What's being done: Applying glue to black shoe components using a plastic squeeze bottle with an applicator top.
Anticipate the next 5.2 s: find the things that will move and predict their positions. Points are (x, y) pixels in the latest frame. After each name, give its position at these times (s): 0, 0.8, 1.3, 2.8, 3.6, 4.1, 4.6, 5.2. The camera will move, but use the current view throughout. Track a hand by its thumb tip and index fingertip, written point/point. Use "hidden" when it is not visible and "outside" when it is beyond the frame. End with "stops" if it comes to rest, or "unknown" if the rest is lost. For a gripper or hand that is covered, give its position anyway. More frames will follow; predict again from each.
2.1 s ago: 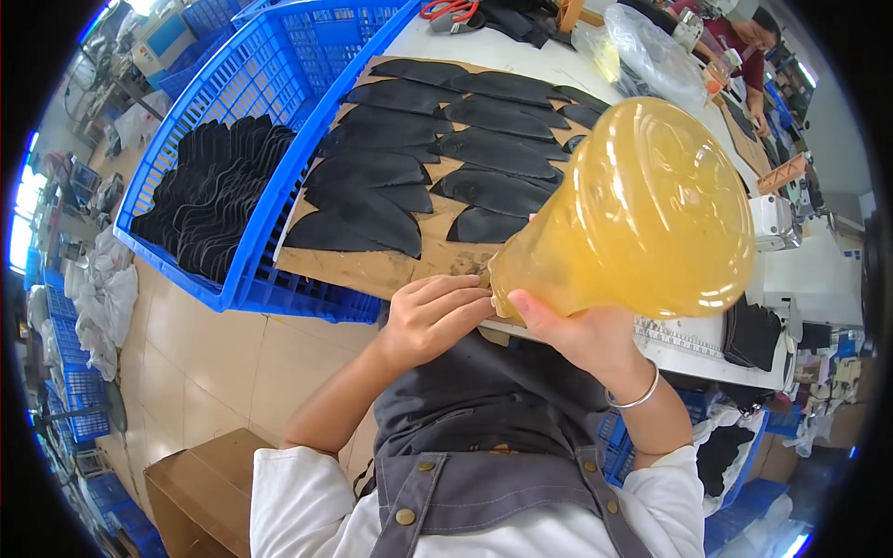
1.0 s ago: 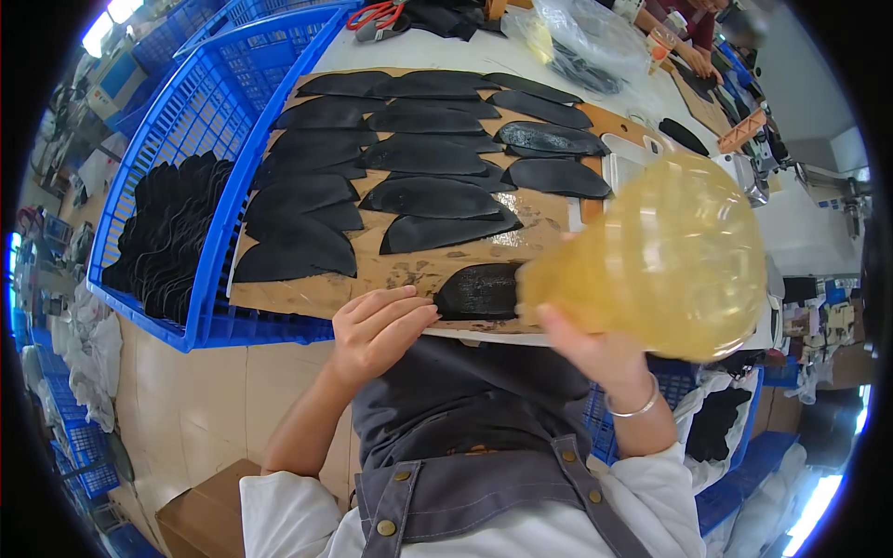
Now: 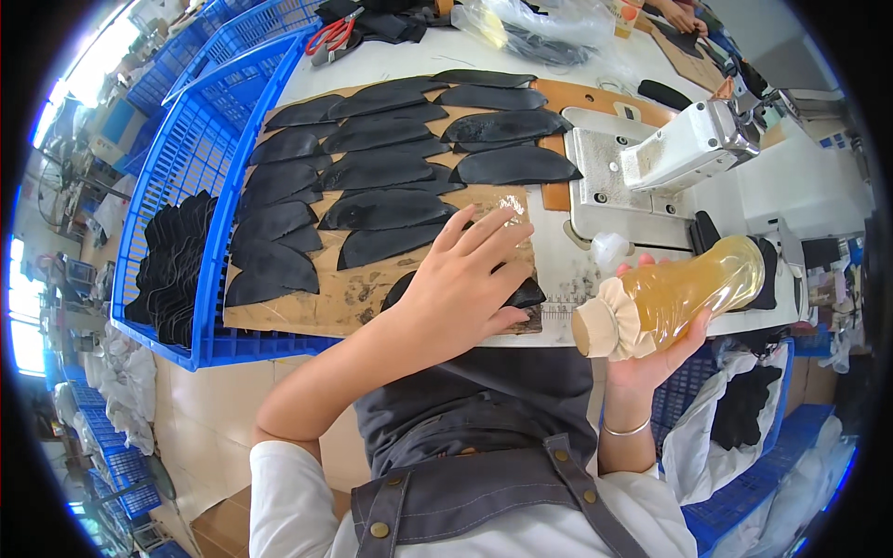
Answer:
plastic bottle of yellow glue: (674, 296) (648, 310) (622, 301) (634, 295) (454, 216) (629, 209) (471, 246) (728, 287)
black curved shoe piece: (465, 290) (464, 291) (353, 231) (520, 172) stops
left hand: (517, 318)/(521, 276) (522, 300)/(512, 284) (333, 166)/(330, 177) (429, 242)/(445, 213) (395, 333)/(390, 318) (393, 331)/(390, 318) (389, 329)/(386, 318) (406, 325)/(393, 305)
right hand: (710, 317)/(677, 260) (685, 341)/(626, 278) (659, 327)/(590, 270) (674, 312)/(607, 259) (385, 324)/(386, 239) (551, 270)/(575, 232) (396, 332)/(402, 265) (750, 311)/(726, 239)

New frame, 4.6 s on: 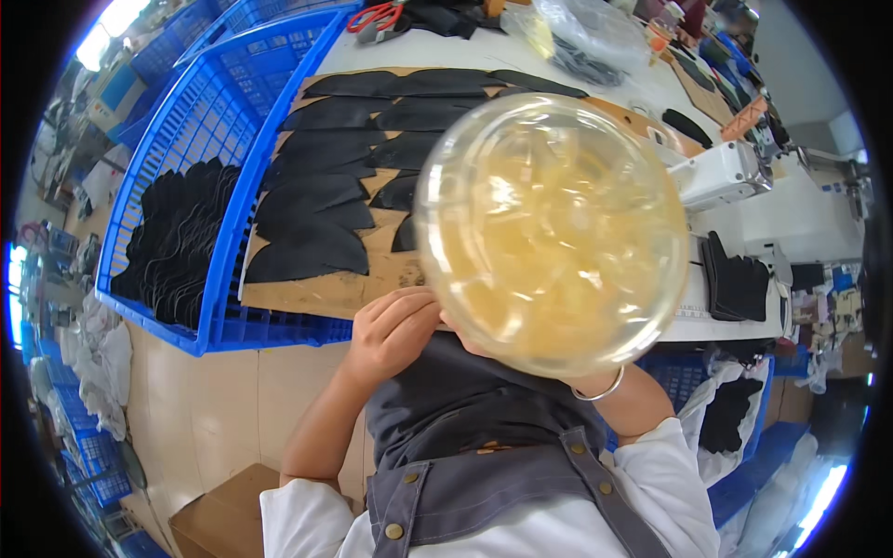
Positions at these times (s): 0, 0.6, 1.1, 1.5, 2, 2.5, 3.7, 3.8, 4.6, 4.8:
plastic bottle of yellow glue: (551, 237) (742, 294) (697, 301) (686, 297) (674, 292) (662, 286) (656, 287) (657, 288) (655, 259) (621, 215)
black curved shoe piece: (521, 284) (521, 284) (521, 284) (521, 284) (517, 284) (345, 194) (344, 93) stops
left hand: (435, 317)/(439, 305) (464, 312)/(462, 290) (566, 310)/(575, 255) (581, 315)/(582, 286) (570, 282)/(563, 266) (324, 155)/(339, 131) (330, 96)/(336, 82) (328, 97)/(338, 74) (434, 318)/(449, 297) (433, 321)/(446, 303)
right hand: (463, 318)/(480, 249) (760, 314)/(742, 255) (731, 310)/(701, 260) (724, 308)/(689, 255) (714, 300)/(673, 250) (704, 291)/(658, 246) (699, 290)/(655, 248) (699, 290)/(655, 248) (683, 271)/(649, 219) (547, 275)/(566, 189)

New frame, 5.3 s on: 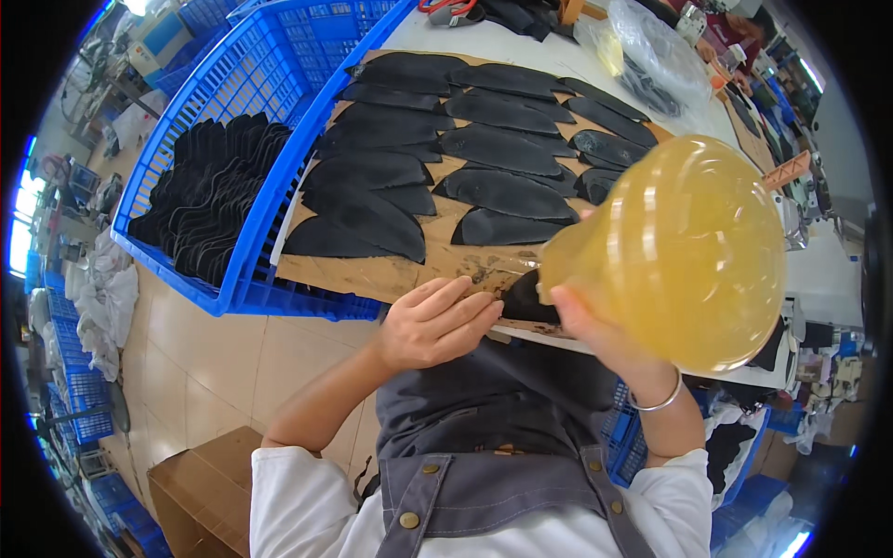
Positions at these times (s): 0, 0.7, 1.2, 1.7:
plastic bottle of yellow glue: (670, 258) (609, 260) (767, 333) (717, 343)
left hand: (474, 321)/(494, 307) (470, 318)/(482, 308) (471, 319)/(478, 306) (599, 334)/(633, 274)
right hand: (566, 294)/(584, 228) (514, 324)/(547, 249) (719, 321)/(737, 293) (751, 357)/(735, 308)

